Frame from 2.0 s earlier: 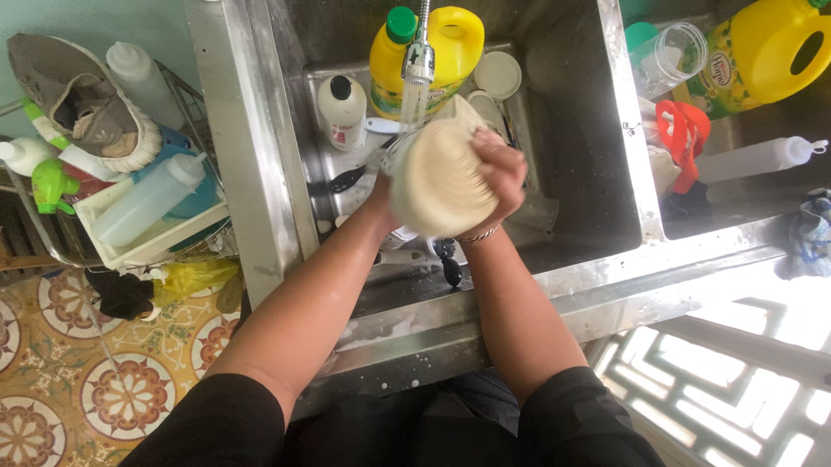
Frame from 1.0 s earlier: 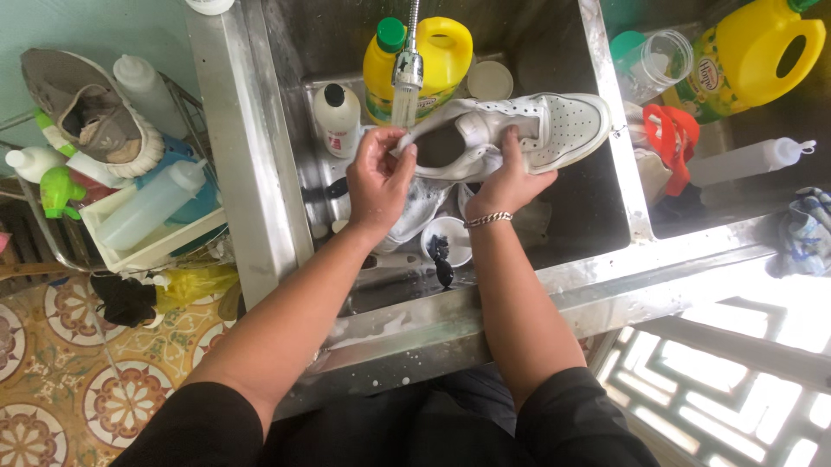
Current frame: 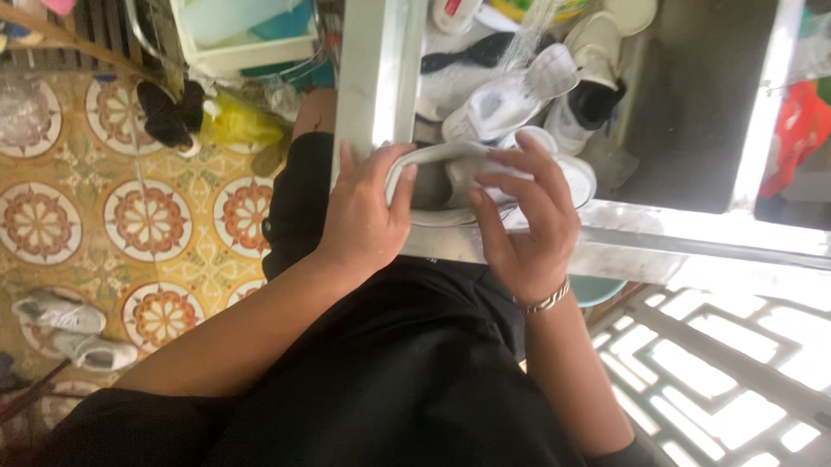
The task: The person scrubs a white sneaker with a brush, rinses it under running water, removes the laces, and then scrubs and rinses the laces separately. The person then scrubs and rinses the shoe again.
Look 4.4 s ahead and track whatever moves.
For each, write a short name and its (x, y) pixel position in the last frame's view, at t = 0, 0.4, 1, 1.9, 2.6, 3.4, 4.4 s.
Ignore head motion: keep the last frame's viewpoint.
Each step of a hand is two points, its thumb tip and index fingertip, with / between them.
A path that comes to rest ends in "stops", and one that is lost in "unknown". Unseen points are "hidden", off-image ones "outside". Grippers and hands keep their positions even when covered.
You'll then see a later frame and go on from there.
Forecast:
white perforated leather sneaker: (487, 184) (465, 173) (461, 157) (471, 162) (475, 167) (490, 170) (491, 165)
left hand: (413, 170)/(412, 148) (402, 200)/(408, 139) (406, 195)/(405, 136) (407, 197)/(405, 138) (411, 201)/(411, 136) (421, 207)/(424, 141) (403, 175)/(425, 134)
right hand: (477, 192)/(489, 180) (402, 164)/(407, 156) (389, 151)/(392, 145) (397, 154)/(396, 150) (415, 148)/(412, 140) (425, 174)/(435, 156) (431, 171)/(440, 159)

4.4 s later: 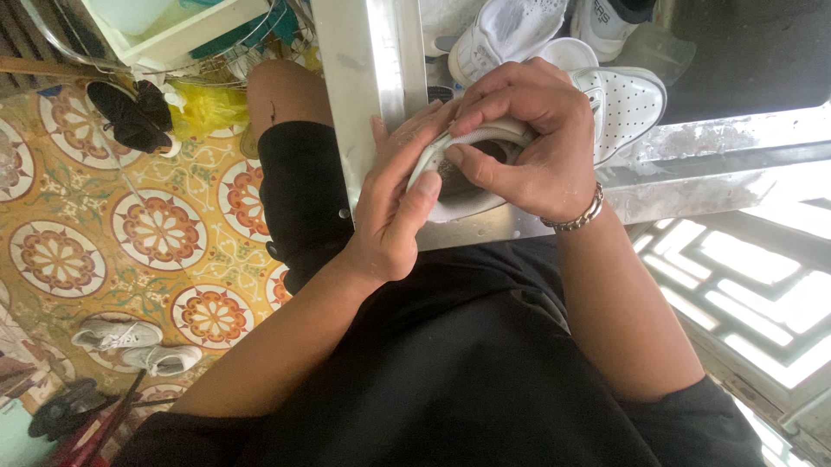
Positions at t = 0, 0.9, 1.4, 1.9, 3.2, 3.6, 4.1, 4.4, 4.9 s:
white perforated leather sneaker: (539, 136) (541, 142) (542, 139) (548, 134) (558, 131) (566, 127) (565, 133) stops
left hand: (432, 176)/(444, 111) (435, 192)/(448, 123) (433, 191)/(448, 119) (441, 192)/(453, 121) (442, 191)/(456, 122) (443, 191)/(458, 124) (444, 191)/(456, 120) (444, 191)/(459, 124) (442, 192)/(453, 128)
right hand: (459, 155)/(468, 138) (457, 164)/(474, 146) (459, 168)/(468, 146) (442, 181)/(457, 156) (445, 157)/(455, 158) (448, 162)/(450, 161) (443, 161)/(463, 158) (442, 159)/(455, 154) (440, 163)/(441, 146)

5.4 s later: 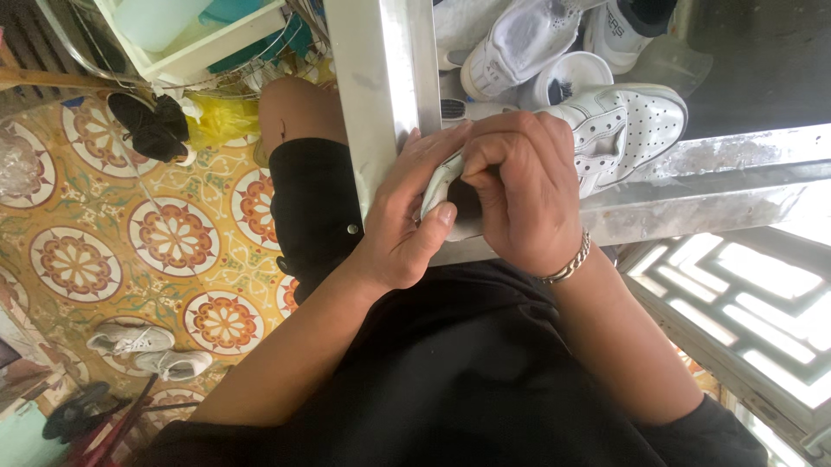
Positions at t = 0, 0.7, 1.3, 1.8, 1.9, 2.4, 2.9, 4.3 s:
white perforated leather sneaker: (571, 153) (580, 155) (546, 173) (550, 175) (554, 179) (550, 178) (546, 175) outside
left hand: (450, 211)/(459, 136) (447, 212)/(454, 147) (466, 231)/(465, 148) (492, 231)/(475, 151) (488, 230)/(476, 157) (492, 234)/(475, 159) (487, 232)/(473, 161) outside
right hand: (459, 167)/(471, 164) (439, 190)/(447, 162) (618, 144)/(671, 106) (630, 163)/(686, 112) (652, 168)/(710, 122) (547, 211)/(612, 195) (721, 118)/(787, 79) outside

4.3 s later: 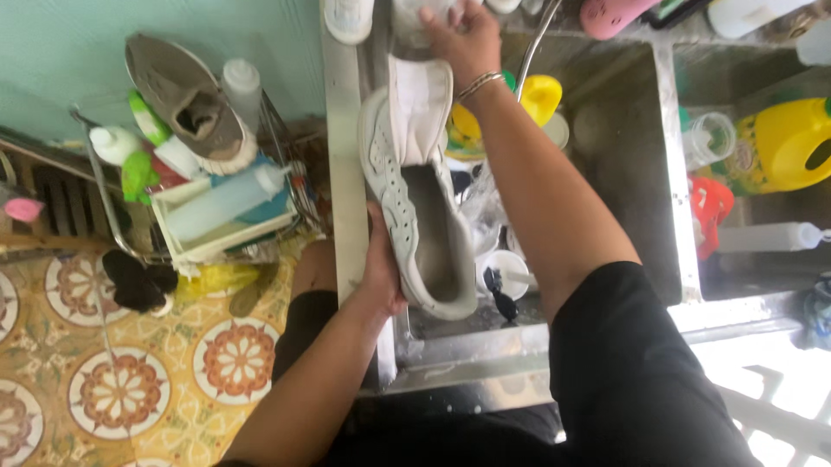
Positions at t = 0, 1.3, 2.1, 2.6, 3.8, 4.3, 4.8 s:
white perforated leather sneaker: (415, 195) (394, 180) (543, 229) (433, 177) (419, 179) stops
clear plastic measuring cup with laces: (423, 23) (547, 283) (639, 315) (600, 309) (552, 288) (547, 286) (544, 285)
left hand: (369, 211)/(431, 208) (364, 224)/(408, 198) (517, 275)/(495, 194) (390, 201)/(431, 174) (395, 209)/(417, 181) (399, 203)/(420, 178) (403, 204)/(421, 179)
right hand: (425, 15)/(446, 25) (554, 319)/(609, 316) (638, 347)/(677, 352) (606, 350)/(633, 332) (566, 317)/(578, 279) (556, 322)/(579, 273) (552, 321)/(578, 264)

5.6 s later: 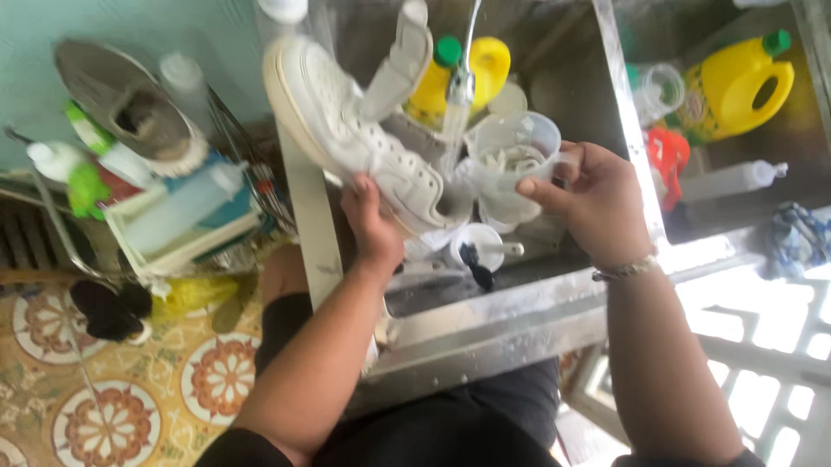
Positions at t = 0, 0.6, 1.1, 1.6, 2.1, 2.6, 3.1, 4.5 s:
white perforated leather sneaker: (367, 136) (331, 146) (386, 148) (498, 214) (532, 111) (512, 109) (523, 120) (523, 120)
white sneaker with grey insole: (435, 236) (435, 236) (435, 236) (435, 236) (454, 197) (439, 204) (430, 198) (468, 173)
clear plastic measuring cup with laces: (513, 162) outside outside stops
left hand: (362, 185)/(368, 164) (315, 184)/(331, 148) (336, 155)/(396, 138) (465, 203)/(481, 229) (461, 230)/(444, 222) (435, 249)/(436, 230) (439, 204)/(424, 212) (467, 154)/(458, 157)
right hand: (518, 182)/(551, 173) outside (446, 87)/(431, 85) (524, 226)/(504, 188) (557, 105)/(562, 75) (537, 102)/(549, 77) (473, 183)/(476, 170) (481, 162)/(474, 161)

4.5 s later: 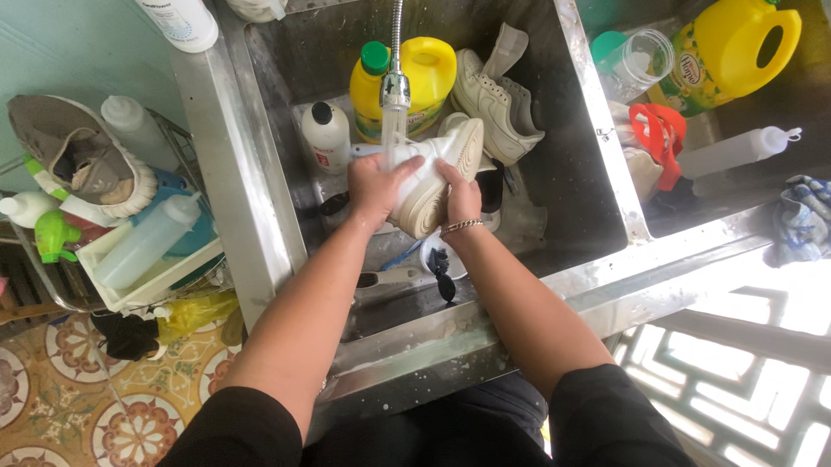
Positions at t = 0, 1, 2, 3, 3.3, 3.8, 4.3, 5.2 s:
white sneaker with grey insole: (428, 175) (428, 171) (406, 188) (396, 224) (394, 232) (397, 221) stops
left hand: (418, 159)/(414, 160) (424, 160)/(420, 154) (421, 198)/(405, 189) (399, 138)/(410, 137) (395, 135)/(397, 149) (410, 140)/(409, 139) (407, 156)/(401, 128) (418, 139)/(419, 141)
right hand: (443, 162)/(441, 158) (450, 156)/(439, 156) (415, 162)/(395, 177) (402, 210)/(402, 216) (394, 221)/(395, 224) (401, 212)/(402, 217) (408, 210)/(404, 217) (408, 208)/(408, 214)

